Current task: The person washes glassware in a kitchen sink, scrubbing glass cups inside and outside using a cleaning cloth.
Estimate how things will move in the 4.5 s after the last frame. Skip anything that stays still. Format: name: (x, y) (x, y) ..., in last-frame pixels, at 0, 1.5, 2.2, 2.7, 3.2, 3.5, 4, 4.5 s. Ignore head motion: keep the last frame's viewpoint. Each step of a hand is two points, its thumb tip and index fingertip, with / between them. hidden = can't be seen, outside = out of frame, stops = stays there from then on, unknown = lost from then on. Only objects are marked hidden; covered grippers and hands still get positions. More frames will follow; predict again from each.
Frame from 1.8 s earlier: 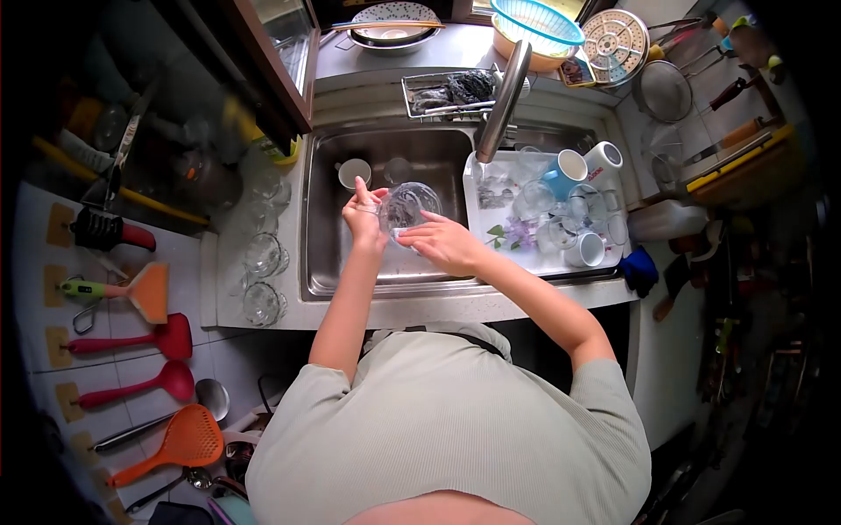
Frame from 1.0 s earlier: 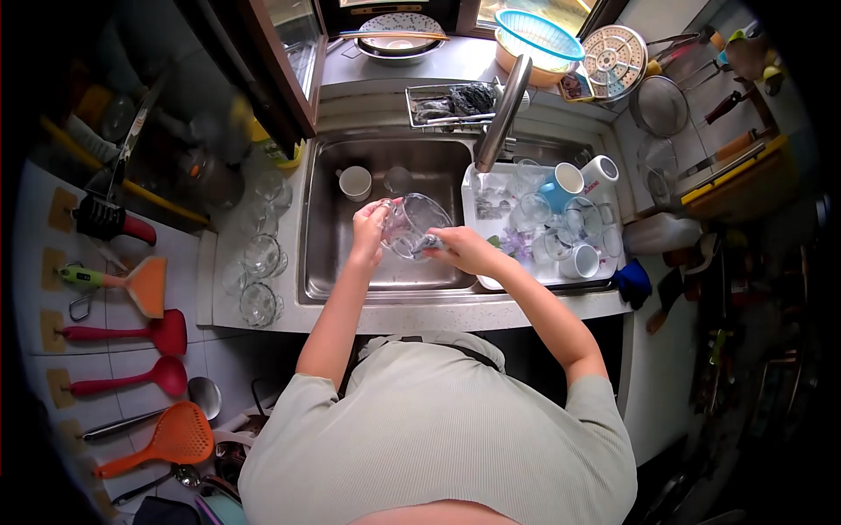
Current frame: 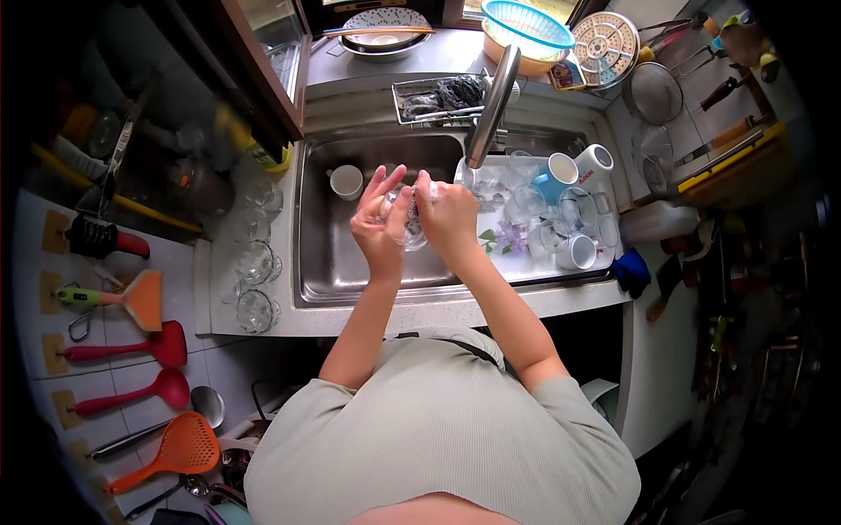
clear glass mug with handle: (406, 219) (422, 224) (400, 222) (398, 231) (399, 217) (417, 221) (436, 257) (424, 231)
left hand: (408, 193)/(403, 218) (367, 186)/(386, 180) (384, 198)/(386, 190) (404, 208)/(418, 192) (359, 192)/(375, 199) (408, 200)/(402, 192) (436, 250)/(444, 264) (413, 212)/(435, 227)
right hand: (419, 180)/(426, 204) (471, 184)/(465, 214) (415, 179)/(419, 207) (443, 176)/(438, 212) (435, 171)/(424, 196) (431, 177)/(442, 202) (399, 221)/(429, 229) (449, 206)/(433, 194)

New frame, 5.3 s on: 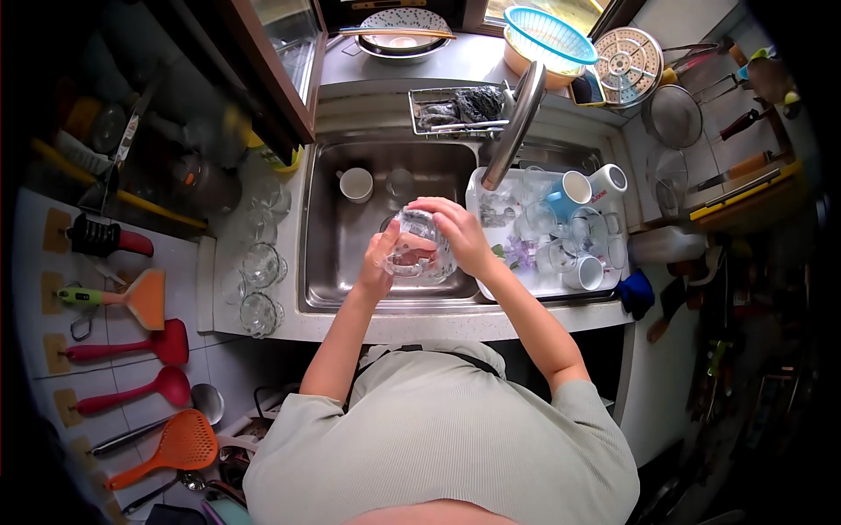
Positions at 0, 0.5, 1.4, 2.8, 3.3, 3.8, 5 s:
clear glass mug with handle: (419, 247) (420, 261) (428, 251) (425, 235) (425, 233) (395, 206) (377, 188)
gray soapy cleaning cloth: (419, 219) (403, 230) hidden (434, 203) (433, 201) (433, 192) (424, 201)
left hand: (392, 219)/(429, 245) (410, 227)/(433, 252) (389, 219)/(400, 241) (412, 227)/(421, 254) (387, 220)/(404, 252) (342, 198)/(361, 212) (328, 197)/(347, 203)
right hand: (435, 217)/(418, 208) (422, 228)/(404, 218) (437, 205)/(423, 220) (446, 198)/(419, 192) (454, 191)/(419, 187) (441, 209)/(439, 181) (442, 178)/(433, 204)

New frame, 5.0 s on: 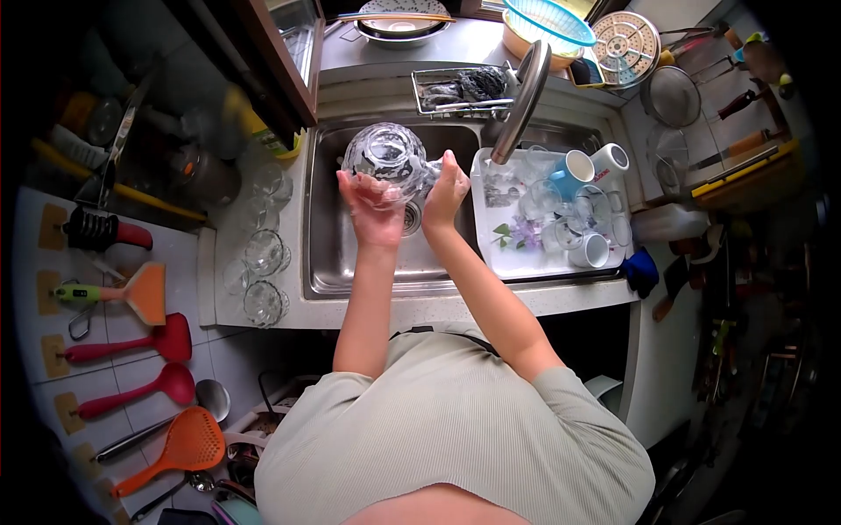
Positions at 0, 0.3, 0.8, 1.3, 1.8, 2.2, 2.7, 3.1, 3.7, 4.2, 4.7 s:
clear glass mug with handle: (386, 164) (384, 172) (381, 189) (419, 223) (443, 198) (429, 217) (422, 207) (411, 203) (416, 218) (423, 236) (421, 223)
gray soapy cleaning cloth: (434, 176) (428, 188) (415, 199) (445, 205) (469, 209) (467, 215) (433, 193) (424, 221) (431, 241) (428, 203) (420, 218)
left hand: (335, 175)/(356, 180) (348, 182)/(351, 196) (353, 192)/(361, 194) (387, 182)/(393, 201) (387, 208)/(416, 218) (405, 199)/(429, 190) (442, 189)/(428, 188) (358, 163)/(385, 168) (389, 163)/(411, 178) (409, 173)/(430, 193) (412, 166)/(423, 185)
right hand: (452, 153)/(443, 180) (459, 163)/(438, 180) (435, 183)/(415, 175) (437, 179)/(420, 187) (491, 187)/(471, 185) (482, 200)/(466, 213) (442, 170)/(436, 194) (414, 230)/(428, 222) (444, 257)/(428, 232) (457, 258)/(419, 217) (434, 196)/(400, 221)

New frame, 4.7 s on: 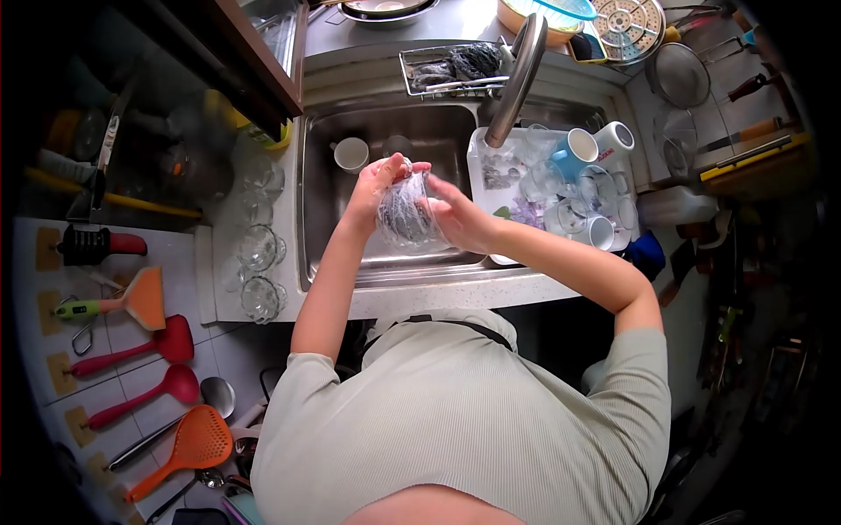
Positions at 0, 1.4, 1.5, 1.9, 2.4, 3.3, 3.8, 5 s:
clear glass mug with handle: (413, 213) (423, 230) (415, 226) (418, 216) (418, 207) (419, 206) (412, 212) (442, 205)
gray soapy cleaning cloth: (410, 209) (435, 228) (422, 224) (448, 200) (452, 182) (424, 198) (413, 203) (460, 187)
left hand: (399, 154)/(414, 173) (399, 188)/(411, 191) (407, 191)/(407, 192) (382, 177)/(393, 194) (357, 168)/(381, 166) (377, 168)/(389, 161) (394, 176)/(400, 176) (442, 183)/(441, 177)
right hand: (422, 186)/(389, 212) (445, 219)/(421, 216) (444, 213)/(423, 215) (444, 204)/(442, 213) (451, 179)/(448, 192) (433, 175)/(435, 187) (406, 175)/(422, 184) (451, 181)/(459, 193)

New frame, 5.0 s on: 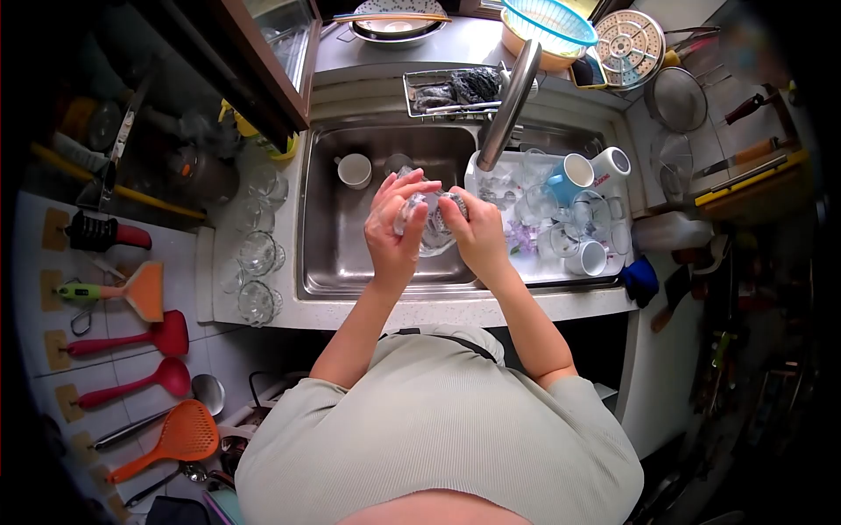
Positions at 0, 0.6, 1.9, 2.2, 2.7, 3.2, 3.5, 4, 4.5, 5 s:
clear glass mug with handle: (430, 223) (450, 249) (439, 228) (440, 234) (443, 241) (450, 236) (451, 237) (446, 244) (462, 232) (499, 221)
gray soapy cleaning cloth: (448, 207) (447, 233) (436, 187) (429, 201) (436, 205) (452, 189) (453, 192) (442, 205) hidden hidden
left hand: (429, 203)/(430, 197) (415, 233)/(440, 252) (417, 200)/(443, 208) (420, 202)/(444, 208) (418, 207)/(442, 209) (423, 203)/(457, 205) (422, 204)/(455, 210) (420, 203)/(451, 205) (421, 190)/(454, 196) (410, 185)/(452, 189)
right hand: (439, 201)/(448, 213) (419, 206)/(433, 222) (451, 188)/(437, 181) (449, 200)/(431, 192) (457, 204)/(436, 195) (475, 189)/(451, 183) (476, 192)/(452, 185) (465, 203)/(444, 195) (472, 191)/(450, 190) (513, 207)/(479, 192)

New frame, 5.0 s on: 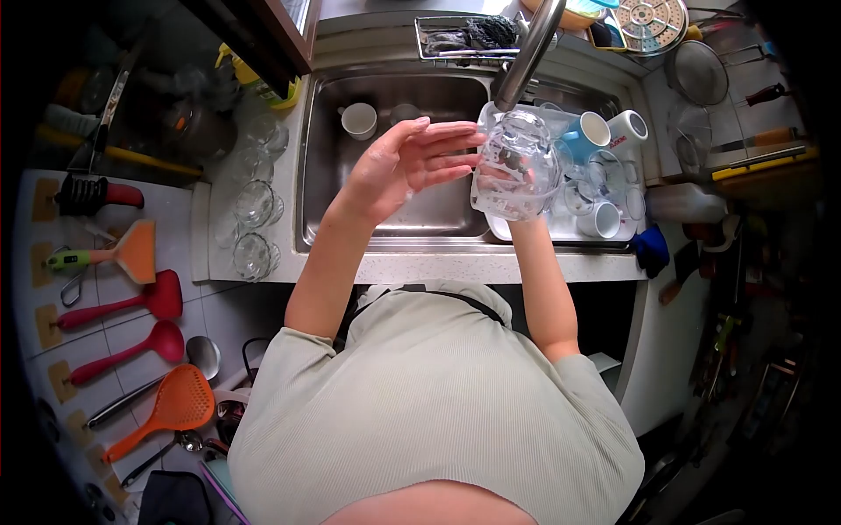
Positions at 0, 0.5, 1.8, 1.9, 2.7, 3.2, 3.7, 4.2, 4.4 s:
clear glass mug with handle: (516, 167) (523, 173) (507, 182) (506, 183) (500, 189) (497, 189) stops
left hand: (424, 116)/(469, 124) (447, 154)/(463, 114) (428, 211)/(425, 206) (426, 219)/(426, 215) (402, 230)/(420, 232) (402, 228)/(411, 232) (406, 218)/(427, 212) (400, 239)/(425, 240) (398, 233)/(405, 241)
right hand: (531, 153)/(496, 135) (542, 161)/(509, 152) (518, 161)/(500, 159) (518, 161)/(501, 161) (511, 168)/(492, 165) (509, 167)/(490, 165) (508, 169)/(491, 167) (507, 172)/(501, 179) (505, 170)/(501, 182)

